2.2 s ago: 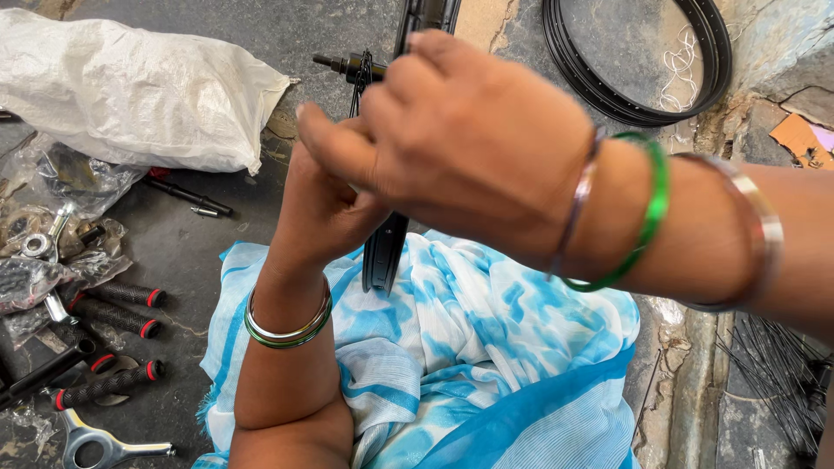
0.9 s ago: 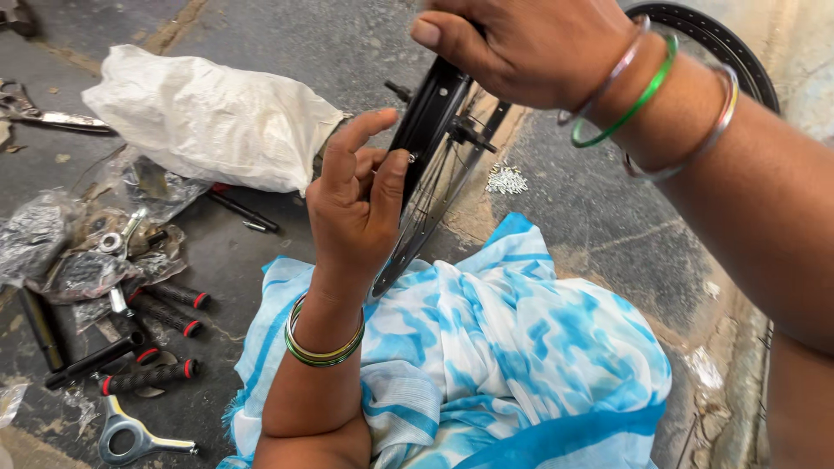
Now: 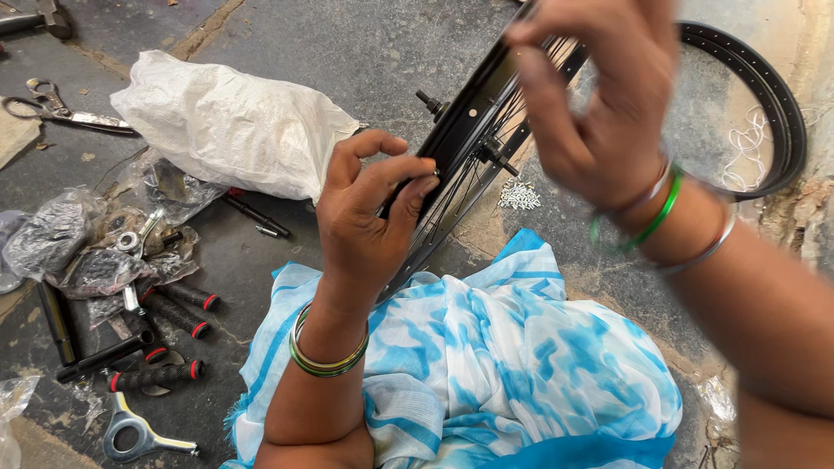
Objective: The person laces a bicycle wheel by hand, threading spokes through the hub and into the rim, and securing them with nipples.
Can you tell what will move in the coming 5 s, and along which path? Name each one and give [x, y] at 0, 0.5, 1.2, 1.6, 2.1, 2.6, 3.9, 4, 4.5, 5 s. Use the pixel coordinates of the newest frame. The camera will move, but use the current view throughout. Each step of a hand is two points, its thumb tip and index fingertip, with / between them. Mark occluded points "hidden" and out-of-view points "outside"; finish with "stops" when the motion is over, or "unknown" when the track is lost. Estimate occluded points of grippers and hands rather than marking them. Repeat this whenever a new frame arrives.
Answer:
black bicycle wheel with hub and spokes: [469, 137] [487, 130] [498, 125] [490, 124] [485, 125] [483, 126] [480, 131] [480, 129] [495, 136] [514, 136]
left hand: [431, 177]/[427, 163] [440, 186]/[437, 171] [444, 191]/[440, 166] [439, 190]/[440, 172] [445, 193]/[441, 167] [435, 183]/[448, 159] [428, 185]/[439, 173] [426, 186]/[439, 175] [418, 179]/[427, 177] [413, 187]/[422, 183]
right hand: [517, 68]/[519, 62] [450, 177]/[440, 171] [442, 185]/[443, 176] [444, 186]/[456, 171] [439, 184]/[448, 185] [441, 174]/[431, 152] [441, 195]/[458, 155] [455, 178]/[441, 156] [437, 192]/[472, 149] [434, 184]/[441, 159]

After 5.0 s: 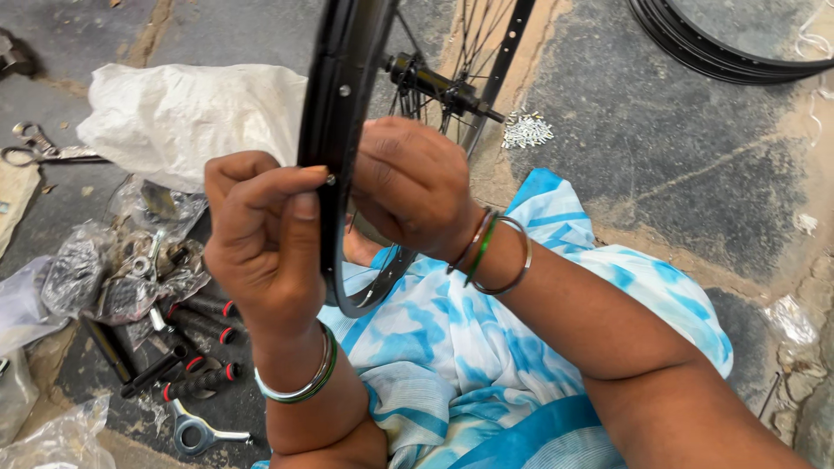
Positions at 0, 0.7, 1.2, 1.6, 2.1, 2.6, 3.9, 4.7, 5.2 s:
black bicycle wheel with hub and spokes: [424, 91] [424, 89] [400, 97] [367, 92] [355, 91] [355, 88] [410, 73] [433, 69] [431, 68]
small silver spoke nipple: [331, 180] [351, 49] [352, 47] [344, 58] [361, 55] [358, 62] [273, 16] [251, 14] [259, 11]
left hand: [309, 190]/[317, 185] [363, 175]/[304, 122] [372, 193]/[306, 139] [356, 198]/[298, 153] [364, 212]/[305, 164] [363, 219]/[305, 170] [304, 183]/[213, 155] [347, 182]/[326, 155] [351, 177]/[336, 160]
right hand: [340, 177]/[332, 149] [513, 95]/[509, 74] [368, 136]/[366, 105] [348, 27]/[347, 60] [351, 151]/[345, 104] [330, 17]/outside [404, 184]/[419, 130] [401, 195]/[387, 119] [360, 218]/[374, 168]

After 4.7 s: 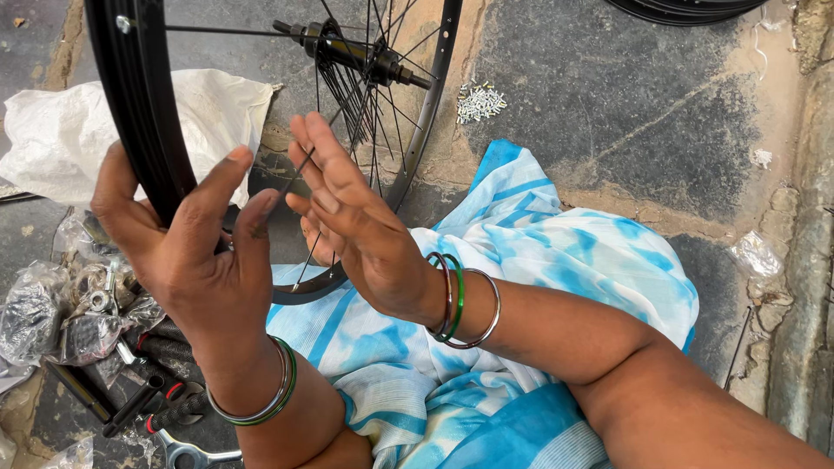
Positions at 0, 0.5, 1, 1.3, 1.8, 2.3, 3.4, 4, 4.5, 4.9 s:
black bicycle wheel with hub and spokes: [345, 59] [342, 58] [342, 61] [348, 64] [353, 64] [349, 68] [248, 108] [250, 112] [262, 104] [271, 104]
small silver spoke nipple: [124, 23] [132, 18] [154, 29] [147, 40] [145, 38] [162, 30] [125, 10] [153, 19] outside [218, 5]
left hand: [276, 190]/[245, 165] [277, 184]/[258, 169] [286, 184]/[264, 174] [280, 186]/[257, 178] [282, 187]/[255, 178] [287, 187]/[264, 178] [168, 190]/[102, 145] [209, 225]/[210, 174] [241, 216]/[257, 173] [260, 221]/[266, 173]
right hand: [327, 197]/[311, 117] [302, 225]/[308, 170] [345, 159]/[352, 140] [334, 193]/[341, 174] [310, 244]/[314, 221] [304, 199]/[303, 183] [349, 201]/[357, 183] [263, 178]/[277, 172] [277, 178]/[285, 163] [333, 215]/[312, 203]

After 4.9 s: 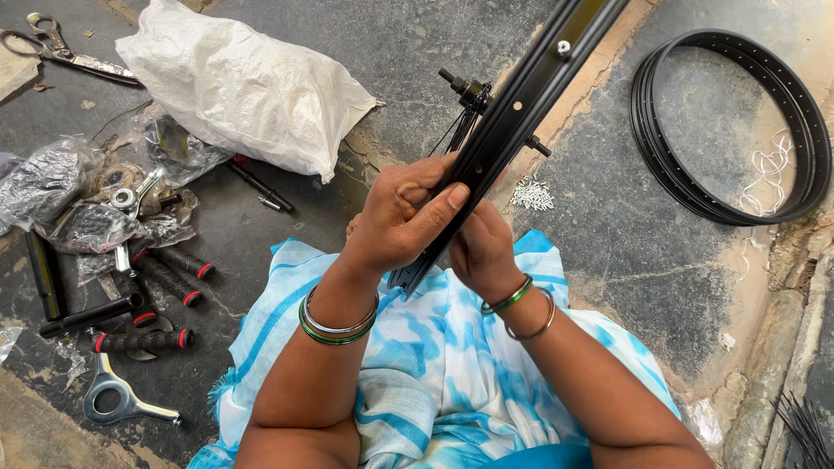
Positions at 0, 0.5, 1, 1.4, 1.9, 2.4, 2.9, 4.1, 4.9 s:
black bicycle wheel with hub and spokes: [498, 117] [511, 128] [505, 128] [506, 126] [510, 120] [506, 126] [499, 94] [533, 141] [506, 157]
small silver spoke nipple: [563, 47] hidden hidden hidden [572, 40] [569, 47] hidden [595, 54] [589, 63]
left hand: [465, 190]/[484, 160] [465, 182]/[481, 149] [469, 181]/[484, 144] [469, 187]/[486, 146] [469, 190]/[487, 151] [466, 186]/[490, 159] [437, 151]/[444, 122] [502, 214]/[522, 174] [500, 217]/[516, 175]
right hand: [455, 219]/[454, 201] [465, 216]/[455, 216] [471, 210]/[458, 211] [472, 210]/[463, 212] [463, 225]/[451, 217] [526, 223]/[538, 195] [541, 202]/[542, 199] [627, 194]/[628, 183] [516, 194]/[495, 153]

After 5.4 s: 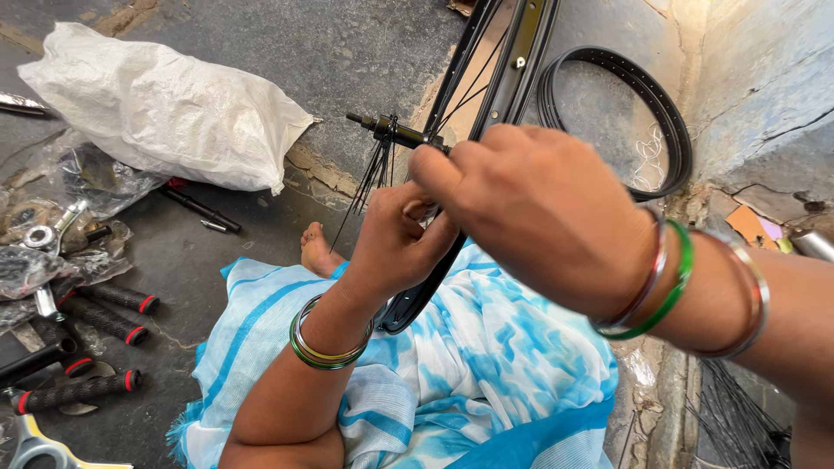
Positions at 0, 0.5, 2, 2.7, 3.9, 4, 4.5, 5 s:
black bicycle wheel with hub and spokes: [472, 130] [473, 137] [472, 117] [474, 134] [454, 138] [456, 136] [461, 133] [467, 135]
small silver spoke nipple: [520, 61] [517, 79] [489, 63] [502, 81] [463, 138] [460, 135] [470, 104] hidden
small silver spoke nipple: hidden hidden hidden [461, 196] [434, 193] [433, 191] [440, 161] hidden
left hand: [464, 208]/[449, 212] [461, 228]/[446, 225] [457, 182]/[455, 170] [447, 268]/[410, 211] [410, 249]/[417, 223] [411, 248]/[422, 221] [419, 216]/[435, 195] [438, 150]/[449, 141]
right hand: [463, 202]/[447, 177] [458, 210]/[439, 166] [443, 183]/[461, 182] [447, 195]/[467, 193] [461, 143]/[449, 125] [460, 135]/[450, 125] [461, 105]/[484, 116] [479, 221]/[481, 221]

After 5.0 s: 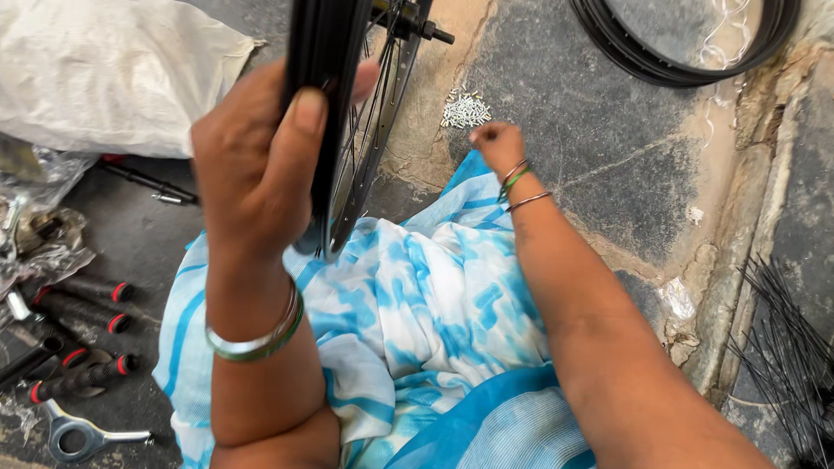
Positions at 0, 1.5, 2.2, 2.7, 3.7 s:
black bicycle wheel with hub and spokes: [358, 59] [370, 30] [368, 52] [366, 30] [344, 35]
left hand: [308, 97]/[337, 71] [361, 129]/[380, 95] [375, 142]/[393, 99] [393, 130]/[390, 133] [354, 139]/[355, 99]
right hand: [472, 132]/[475, 132] [475, 123]/[453, 109] [365, 141]/[299, 91] [328, 172]/[274, 135] [271, 179]/[217, 132]

